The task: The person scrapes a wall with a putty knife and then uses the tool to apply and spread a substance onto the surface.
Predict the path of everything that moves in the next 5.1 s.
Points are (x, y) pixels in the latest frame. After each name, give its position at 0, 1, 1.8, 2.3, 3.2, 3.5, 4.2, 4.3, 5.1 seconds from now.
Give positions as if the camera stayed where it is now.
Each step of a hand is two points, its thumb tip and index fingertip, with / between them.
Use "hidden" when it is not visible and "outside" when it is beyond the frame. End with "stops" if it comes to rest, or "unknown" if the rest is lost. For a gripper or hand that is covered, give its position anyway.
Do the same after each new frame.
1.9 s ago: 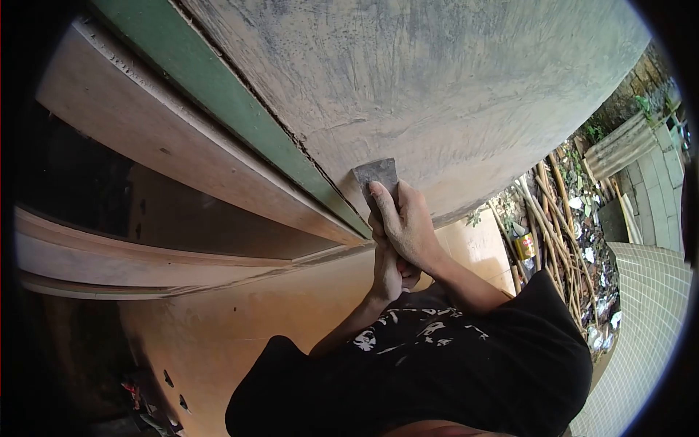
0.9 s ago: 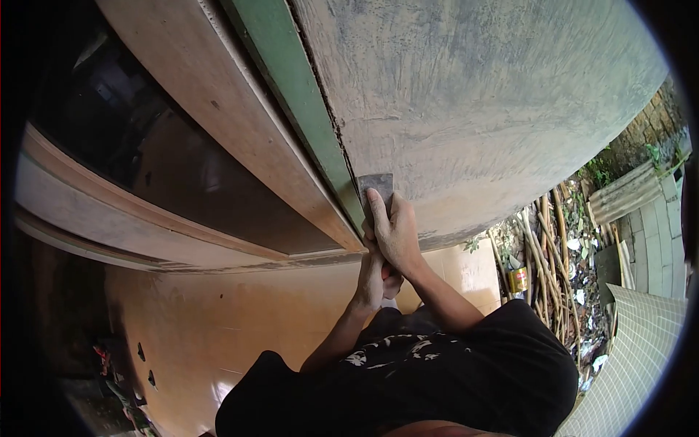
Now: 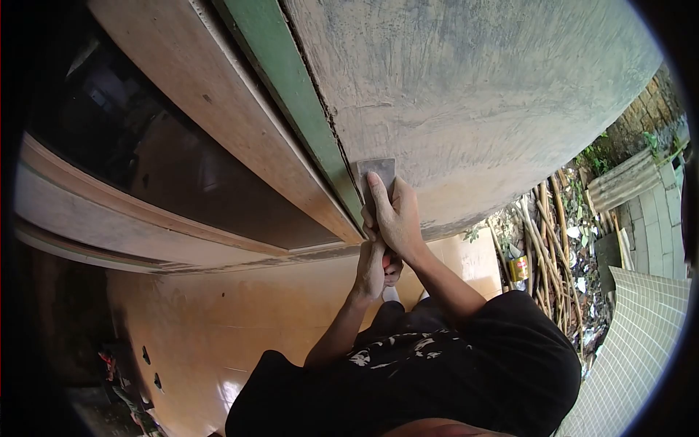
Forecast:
putty knife with red and black handle: (382, 210) (429, 204) (451, 196) (454, 216) (514, 213) (553, 197) (576, 177) (577, 175) (586, 162)
left hand: (377, 230)/(386, 261) (415, 226)/(428, 250) (447, 217)/(447, 248) (451, 231)/(456, 247) (497, 228)/(493, 243) (531, 197)/(519, 212) (569, 172)/(570, 178) (574, 168)/(575, 179) (583, 152)/(583, 173)
right hand: (373, 175)/(374, 198) (421, 169)/(423, 181) (447, 159)/(445, 172) (451, 186)/(451, 197) (508, 220)/(511, 214) (552, 203)/(548, 202) (583, 182)/(571, 186) (583, 180)/(570, 185) (593, 169)/(582, 170)

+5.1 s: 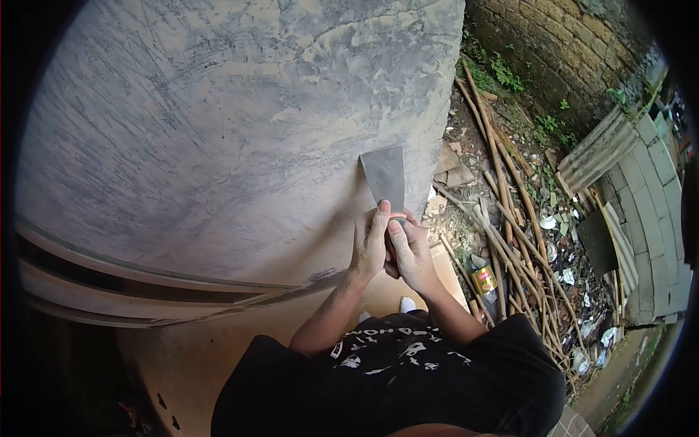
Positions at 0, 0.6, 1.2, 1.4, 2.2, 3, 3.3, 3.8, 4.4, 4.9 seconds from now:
putty knife with red and black handle: (392, 213) (405, 217) (390, 223) (391, 222) (395, 213) (416, 211) (434, 176) (419, 207) (417, 178) (412, 213)
left hand: (378, 202)/(405, 223) (442, 244)/(431, 242) (423, 217)/(408, 212) (416, 218)/(408, 212) (428, 210)/(429, 202) (461, 199)/(447, 193) (486, 175)/(461, 167) (472, 200)/(447, 196) (453, 160)/(451, 153) (449, 194)/(434, 189)
right hand: (392, 226)/(388, 226) (400, 241)/(407, 231) (405, 239)/(377, 244) (407, 238)/(381, 252) (405, 227)/(388, 247) (427, 223)/(405, 246) (442, 198)/(422, 222) (407, 226)/(414, 206) (427, 195)/(404, 211) (416, 224)/(403, 244)

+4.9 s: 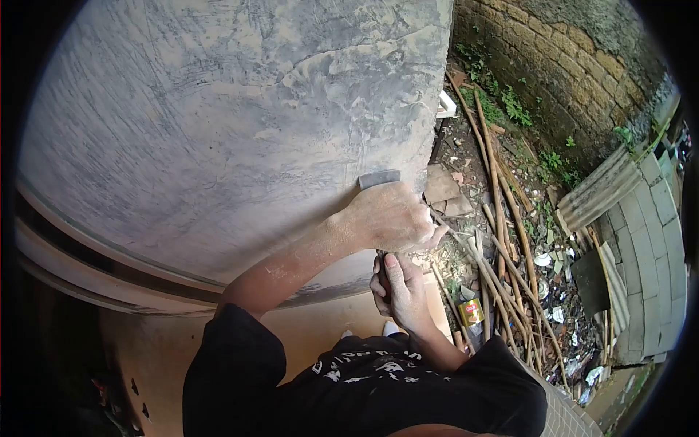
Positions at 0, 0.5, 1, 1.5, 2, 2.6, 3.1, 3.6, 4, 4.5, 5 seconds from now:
putty knife with red and black handle: (388, 240) (364, 267) (317, 265) (306, 267) (305, 265) (318, 273) (290, 275) (292, 272) (286, 268) (291, 281) (289, 282)
left hand: (427, 225)/(412, 219) (403, 253)/(372, 264) (350, 261)/(333, 257) (321, 256)/(309, 252) (339, 255)/(309, 258) (314, 306)/(324, 287) (294, 298)/(317, 308) (299, 291)/(304, 313) (291, 284)/(299, 310) (295, 296)/(301, 321) (292, 293)/(302, 316)
right hand: (390, 251)/(377, 269) (389, 274)/(366, 289) (320, 287)/(324, 288) (308, 276)/(304, 295) (308, 272)/(304, 285) (304, 284)/(301, 278) (270, 243)/(272, 249) (270, 239)/(276, 252) (263, 234)/(269, 249) (273, 247)/(278, 268) (267, 246)/(273, 264)

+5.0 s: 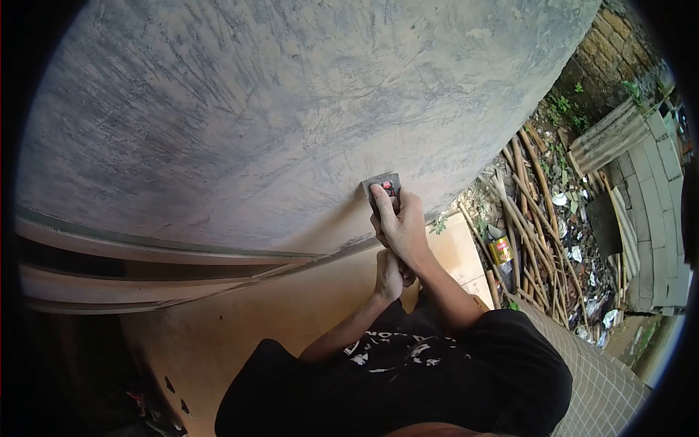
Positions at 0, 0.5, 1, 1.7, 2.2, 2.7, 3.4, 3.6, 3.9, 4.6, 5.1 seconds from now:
putty knife with red and black handle: (393, 229) (394, 237) (394, 230) (404, 239) (420, 242) (426, 226) (428, 225) (428, 225) (429, 229) (427, 198) (423, 214)
left hand: (388, 243)/(399, 268) (387, 245)/(400, 269) (391, 238)/(404, 261) (399, 249)/(409, 271) (415, 251)/(424, 266) (416, 234)/(431, 243) (425, 231)/(436, 250) (425, 229)/(437, 242) (420, 233)/(434, 242) (429, 204)/(439, 220) (422, 224)/(432, 244)
right hand: (375, 189)/(381, 210) (376, 199)/(382, 218) (375, 192)/(379, 209) (386, 200)/(392, 219) (413, 222)/(411, 233) (415, 203)/(417, 211) (415, 194)/(423, 215) (415, 199)/(423, 217) (419, 201)/(423, 220) (419, 165)/(425, 190) (414, 185)/(411, 202)

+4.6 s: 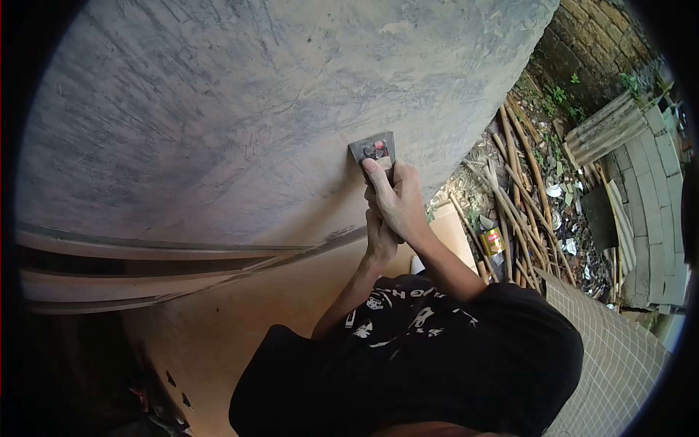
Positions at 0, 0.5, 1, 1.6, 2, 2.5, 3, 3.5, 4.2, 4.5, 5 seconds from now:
putty knife with red and black handle: (386, 194) (383, 210) (364, 215) (362, 209) (375, 214) (378, 210) (374, 206) (381, 213) (409, 202) (422, 210) (421, 200)
left hand: (390, 200)/(403, 216) (385, 220)/(396, 239) (363, 228)/(371, 257) (366, 225)/(376, 255) (373, 228)/(393, 236) (375, 218)/(393, 242) (376, 219)/(392, 236) (380, 218)/(401, 235) (409, 206)/(414, 239) (420, 215)/(424, 236) (414, 208)/(424, 235)
right hand: (370, 164)/(379, 188) (368, 183)/(368, 199) (336, 174)/(344, 191) (334, 163)/(343, 190) (355, 180)/(358, 198) (357, 174)/(363, 196) (351, 171)/(361, 196) (357, 172)/(369, 199) (396, 156)/(405, 183) (414, 174)/(417, 194) (417, 162)/(411, 169)

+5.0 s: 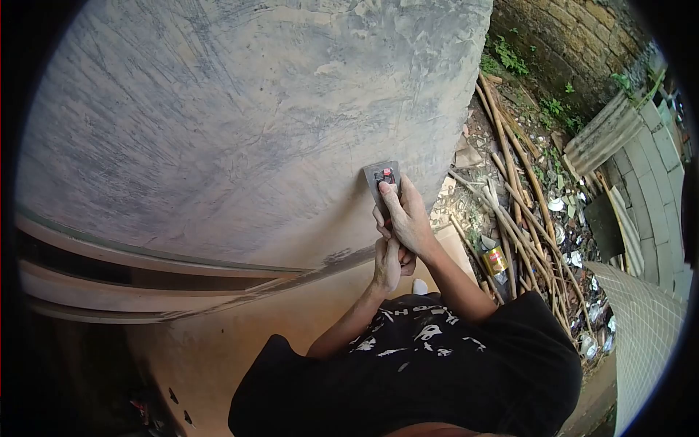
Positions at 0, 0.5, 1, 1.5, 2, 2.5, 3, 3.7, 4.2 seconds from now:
putty knife with red and black handle: (393, 219) (395, 214) (398, 215) (395, 221) (399, 215) (400, 213) (393, 216) (397, 214) (392, 198)
left hand: (389, 227)/(401, 252) (387, 224)/(398, 245) (393, 222)/(406, 246) (391, 226)/(402, 248) (394, 223)/(409, 239) (399, 219)/(414, 231) (392, 220)/(410, 231) (397, 216)/(412, 232) (395, 198)/(410, 199)
right hand: (383, 182)/(380, 190) (385, 179)/(383, 191) (383, 175)/(388, 191) (382, 180)/(385, 196) (386, 176)/(386, 191) (383, 172)/(388, 190) (377, 176)/(383, 192) (384, 172)/(385, 189) (376, 160)/(379, 179)

